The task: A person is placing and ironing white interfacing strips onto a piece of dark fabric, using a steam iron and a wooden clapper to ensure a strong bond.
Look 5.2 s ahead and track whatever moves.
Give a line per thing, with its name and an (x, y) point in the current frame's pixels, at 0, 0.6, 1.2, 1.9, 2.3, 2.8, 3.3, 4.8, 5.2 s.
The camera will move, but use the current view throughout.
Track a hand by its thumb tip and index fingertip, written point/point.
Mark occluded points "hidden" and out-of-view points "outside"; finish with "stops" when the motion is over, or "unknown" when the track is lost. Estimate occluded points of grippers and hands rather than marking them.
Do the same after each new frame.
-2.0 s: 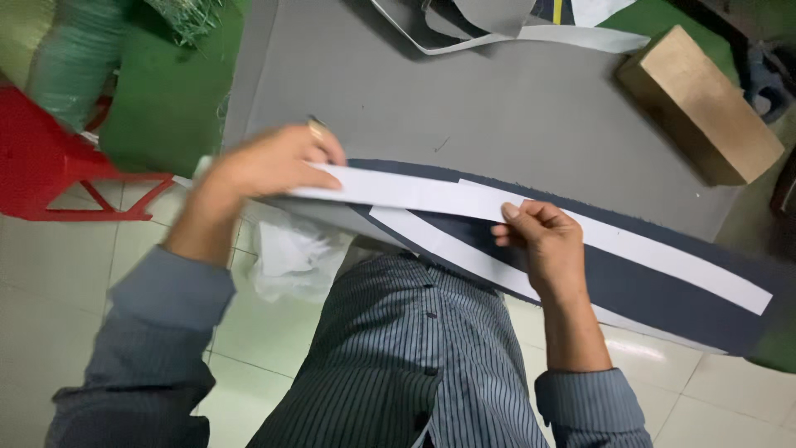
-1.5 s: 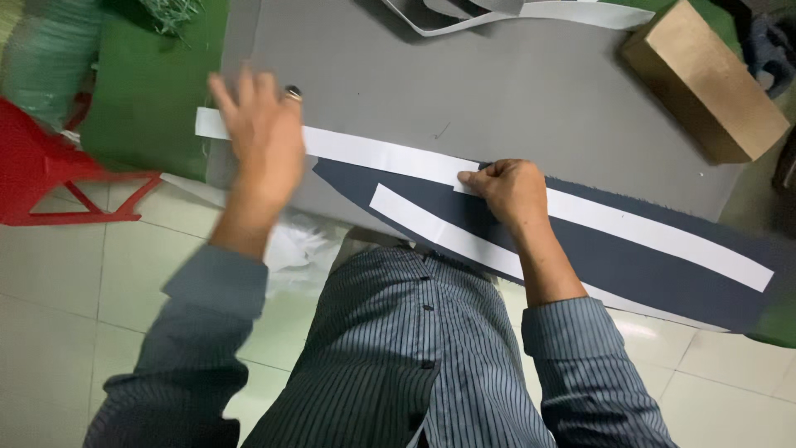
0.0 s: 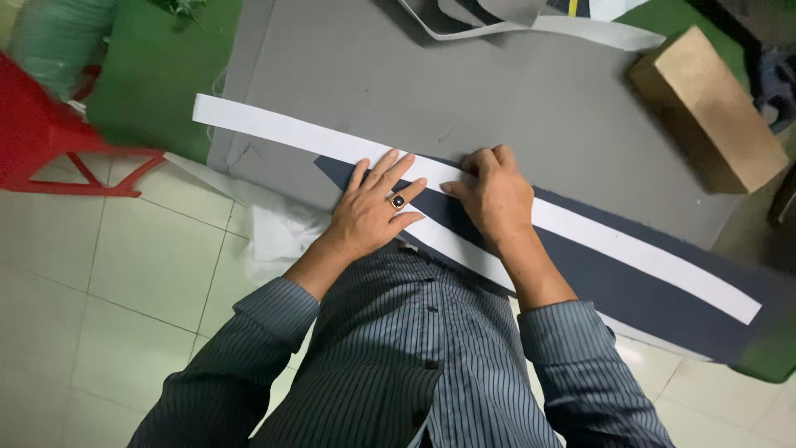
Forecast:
white interfacing strip: (333, 141) (334, 147) (464, 89) (393, 10) outside (421, 20) (423, 26) (468, 68) (255, 100)
large blue-handled scissors: (764, 65) (764, 65) (774, 32) (758, 150) (559, 272) (541, 277) (543, 284) (551, 270) outside
left hand: (424, 223)/(426, 186) (432, 215)/(414, 204) (503, 173)/(483, 156) (482, 151)/(424, 47) (500, 148)/(451, 19) (491, 163)/(447, 47) (494, 172)/(451, 54) (519, 204)/(490, 100) (314, 146)/(278, 128)
right hand: (449, 193)/(469, 174) (449, 196)/(458, 173) outside (742, 221)/(736, 230) (577, 359)/(556, 348) (558, 365)/(537, 340) (553, 367)/(536, 336) (542, 345)/(529, 310) outside

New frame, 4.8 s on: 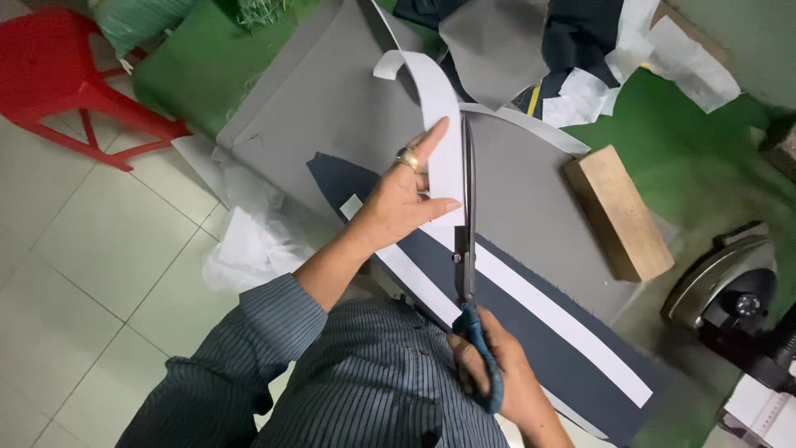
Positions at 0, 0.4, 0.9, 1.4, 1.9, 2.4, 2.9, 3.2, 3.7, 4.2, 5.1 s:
white interfacing strip: (435, 100) (280, 90) (318, 133) (325, 136) (320, 129) (328, 139) (328, 141) (326, 140) (327, 139) (331, 138) (324, 145)
large blue-handled scissors: (466, 264) (681, 169) (674, 128) (594, 162) stops
left hand: (454, 209)/(447, 126) (314, 135)/(291, 113) (375, 193)/(374, 180) (376, 198)/(377, 184) (376, 198)/(379, 186) (382, 198)/(382, 182) (381, 198)/(382, 183) (380, 198)/(382, 184) (382, 199)/(382, 184) (366, 178)/(362, 156) (390, 208)/(395, 191)
right hand: (453, 344)/(451, 317) (684, 231)/(690, 229) (681, 195)/(686, 165) (449, 185)/(458, 180) (447, 283)/(444, 258) (423, 259)/(420, 222) (432, 255)/(436, 218) (428, 250)/(429, 214) (430, 254)/(423, 223) (432, 251)/(423, 219) (433, 247)/(426, 218)

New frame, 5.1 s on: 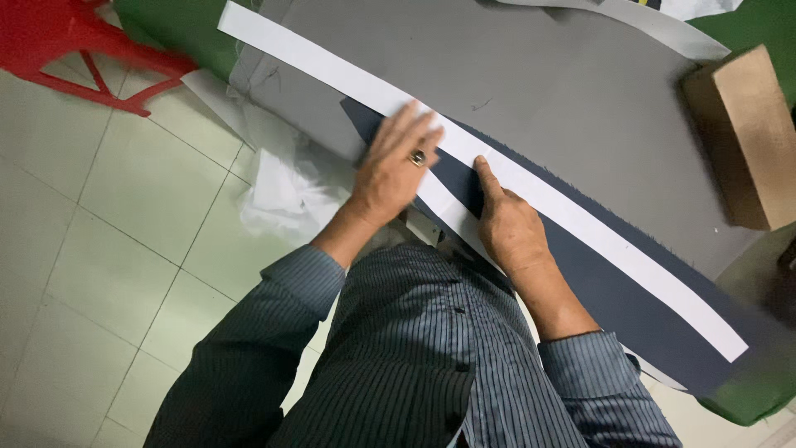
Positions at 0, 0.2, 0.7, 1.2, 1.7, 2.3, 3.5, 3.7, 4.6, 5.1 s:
grey pressing cloth: outside outside outside outside outside outside hidden hidden outside (568, 15)
left hand: (437, 157)/(444, 135) (449, 182)/(447, 149) (451, 182)/(459, 152) (452, 186)/(461, 153) (418, 149)/(425, 141) (408, 147)/(422, 147) (421, 163)/(434, 150) (421, 166)/(451, 159) (412, 176)/(443, 163) (426, 171)/(445, 161)
right hand: (492, 203)/(482, 166) (493, 205)/(481, 166) (492, 203)/(487, 162) (490, 203)/(480, 168) (493, 204)/(479, 171) (489, 205)/(476, 174) (494, 205)/(480, 171) (493, 204)/(477, 172) outside unknown

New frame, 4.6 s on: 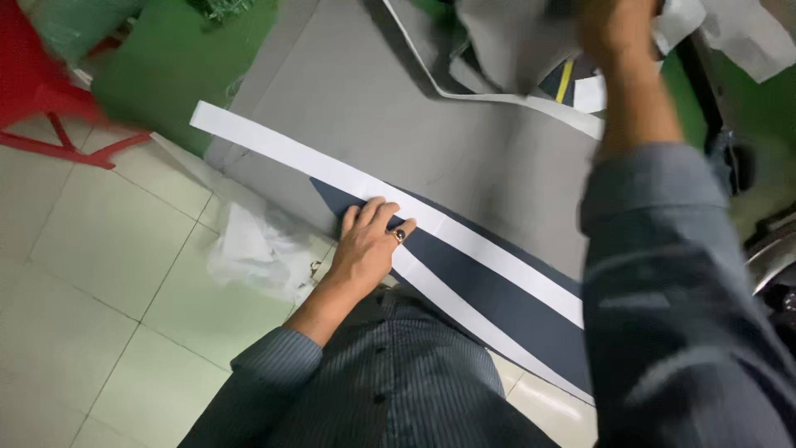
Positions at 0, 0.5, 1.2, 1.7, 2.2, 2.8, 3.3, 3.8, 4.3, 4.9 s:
grey pressing cloth: (520, 44) (505, 134) (480, 280) (479, 244) (493, 266) (495, 260) (515, 265) (509, 269) stops
left hand: (383, 244)/(411, 231) (396, 238)/(412, 229) (393, 250)/(401, 241) (391, 252)/(385, 260) (388, 249)/(381, 257) (392, 252)/(391, 251) (413, 269)/(423, 267) (417, 265)/(414, 260) (409, 242)/(410, 224) (412, 244)/(417, 228)

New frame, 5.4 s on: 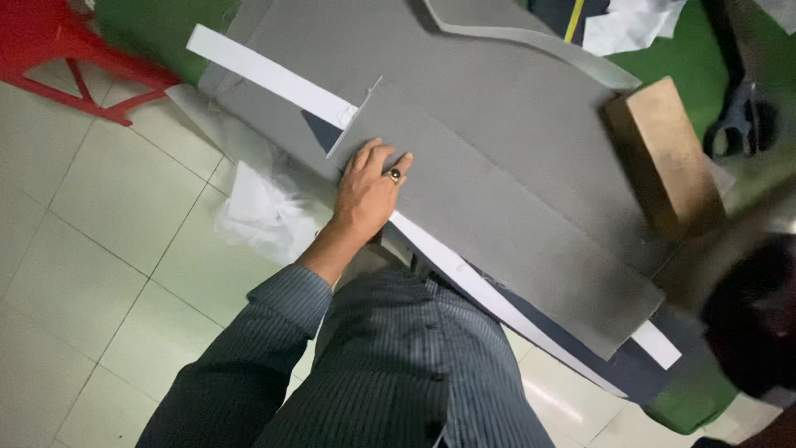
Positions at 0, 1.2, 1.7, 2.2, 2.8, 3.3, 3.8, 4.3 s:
grey pressing cloth: (495, 212) (496, 215) (509, 222) (493, 217) stops
steam iron: (752, 305) (458, 179) (442, 182) (425, 175) (425, 176) (424, 162) (414, 154) (420, 167)
left hand: (403, 184)/(409, 165) (373, 163)/(362, 167) (382, 174)/(377, 170) (359, 139)/(372, 134) (339, 140)/(357, 116) (347, 130)/(367, 104) (354, 151)/(376, 113) (352, 152)/(375, 120)
right hand: (673, 168)/(718, 133) (407, 134)/(442, 130) (398, 82)/(416, 122) (399, 76)/(417, 120) (418, 72)/(431, 114) (418, 106)/(440, 119) (408, 97)/(432, 106) (407, 103)/(431, 113)

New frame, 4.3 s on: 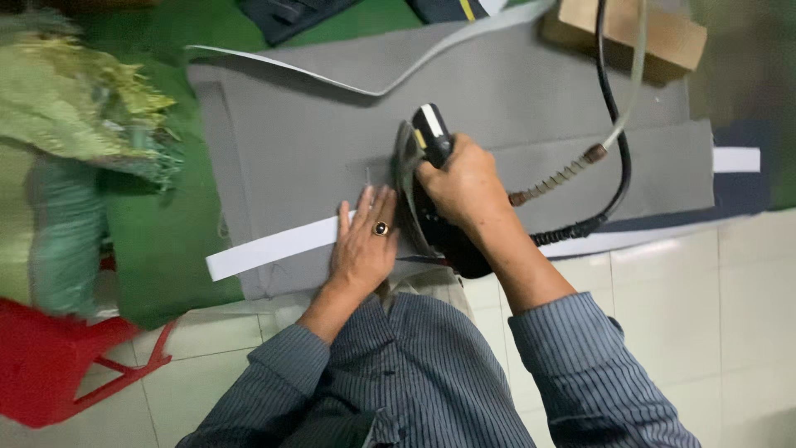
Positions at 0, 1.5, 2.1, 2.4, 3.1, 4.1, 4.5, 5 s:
grey pressing cloth: (547, 184) (547, 184) (547, 184) (547, 184) (547, 184) (547, 184) (538, 189) (568, 169)
steam iron: (442, 197) (444, 200) (450, 206) (447, 207) (441, 196) (562, 195) (757, 153) outside
left hand: (399, 237)/(395, 200) (399, 237)/(396, 198) (399, 239)/(395, 199) (399, 238)/(393, 197) (400, 235)/(391, 193) (433, 217)/(429, 223) (400, 226)/(367, 235) (428, 207)/(427, 211)
right hand: (426, 171)/(443, 161) (430, 170)/(445, 160) (432, 181)/(449, 166) (432, 181)/(449, 168) (424, 172)/(437, 158) (523, 209)/(517, 186) (752, 141)/(756, 128) outside

